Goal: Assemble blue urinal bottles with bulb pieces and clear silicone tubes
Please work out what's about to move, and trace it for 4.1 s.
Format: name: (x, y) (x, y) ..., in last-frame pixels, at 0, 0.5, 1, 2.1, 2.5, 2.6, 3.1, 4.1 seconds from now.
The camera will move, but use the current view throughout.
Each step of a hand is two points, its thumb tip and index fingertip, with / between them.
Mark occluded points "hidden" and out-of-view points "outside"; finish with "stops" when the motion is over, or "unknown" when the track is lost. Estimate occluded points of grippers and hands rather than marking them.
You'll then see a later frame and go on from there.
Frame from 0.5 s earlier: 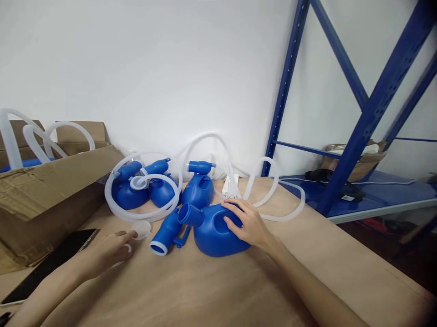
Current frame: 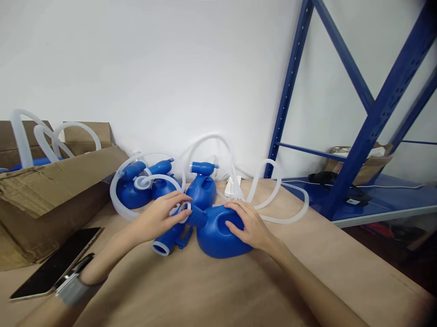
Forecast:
white plastic ring: (186, 212) (189, 216) (185, 221) (188, 218) (189, 217) (189, 218) (189, 221) (194, 209)
left hand: (190, 210)/(193, 202) (206, 216)/(211, 214) (197, 206)/(214, 202) (203, 189)/(206, 210) (199, 187)/(205, 206) (198, 187)/(205, 206) (207, 199)/(210, 212) unknown
right hand: (227, 220)/(223, 207) (225, 222)/(221, 209) (224, 221)/(220, 212) (218, 221)/(218, 209) (218, 222)/(218, 209) (218, 221)/(218, 208) (219, 222)/(217, 210) (230, 215)/(226, 200)

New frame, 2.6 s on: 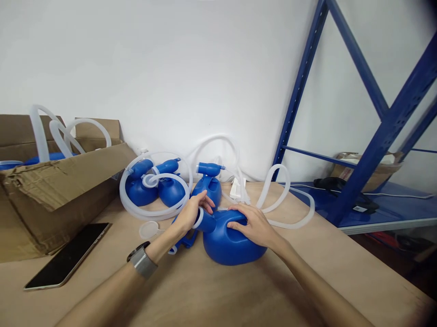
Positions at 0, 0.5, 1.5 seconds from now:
white plastic ring: (198, 218) (197, 221) (202, 210)
left hand: (207, 188)/(214, 207) (215, 200)/(218, 213) unknown
right hand: (226, 222)/(226, 210) (227, 223)/(225, 211) (239, 217)/(234, 202)

